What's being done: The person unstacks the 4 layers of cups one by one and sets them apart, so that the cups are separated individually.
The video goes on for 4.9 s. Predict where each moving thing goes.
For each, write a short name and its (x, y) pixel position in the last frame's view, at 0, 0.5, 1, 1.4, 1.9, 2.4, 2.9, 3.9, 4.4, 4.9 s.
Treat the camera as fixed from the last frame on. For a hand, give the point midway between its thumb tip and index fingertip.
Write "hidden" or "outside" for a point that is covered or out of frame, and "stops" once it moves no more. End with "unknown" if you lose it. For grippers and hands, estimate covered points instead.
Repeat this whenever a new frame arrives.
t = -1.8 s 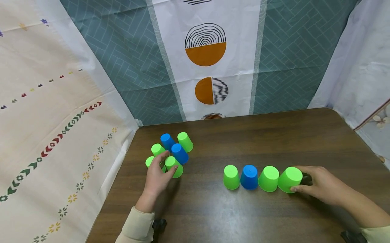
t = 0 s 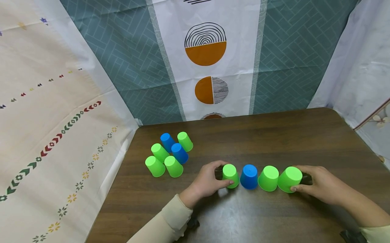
green plastic cup: (230, 176) (207, 170) (169, 175) (150, 182) (145, 180) (146, 179) (146, 179) (143, 179) stops
left hand: (230, 175) (205, 169) (168, 173) (149, 180) (143, 177) (143, 177) (142, 177) (184, 158) (225, 162) (246, 171)

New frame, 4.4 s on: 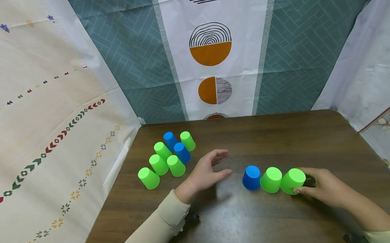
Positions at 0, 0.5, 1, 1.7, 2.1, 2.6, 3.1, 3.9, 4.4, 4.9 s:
blue plastic cup: (252, 178) (252, 178) (252, 177) (235, 170) (214, 170) (188, 179) (173, 182) (168, 182) stops
left hand: (228, 162) (249, 171) (255, 176) (236, 167) (214, 168) (187, 176) (172, 179) (167, 179) stops

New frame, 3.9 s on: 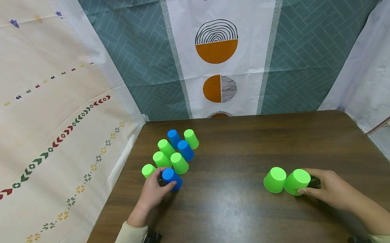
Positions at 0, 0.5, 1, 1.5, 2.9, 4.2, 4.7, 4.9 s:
green plastic cup: (275, 180) (275, 180) (275, 180) (275, 180) (275, 179) (217, 162) (205, 165) (205, 165)
left hand: (170, 176) (170, 177) (170, 177) (168, 167) (274, 179) (215, 161) (203, 163) (202, 164)

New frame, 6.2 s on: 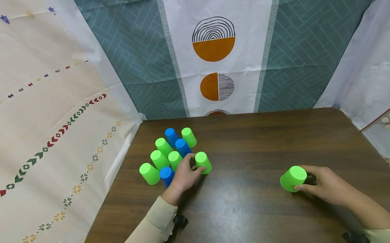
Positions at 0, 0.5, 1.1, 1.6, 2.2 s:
green plastic cup: (293, 179) (280, 171) (238, 159) (223, 156) (219, 158)
right hand: (292, 180) (277, 171) (236, 161) (220, 158) (217, 159)

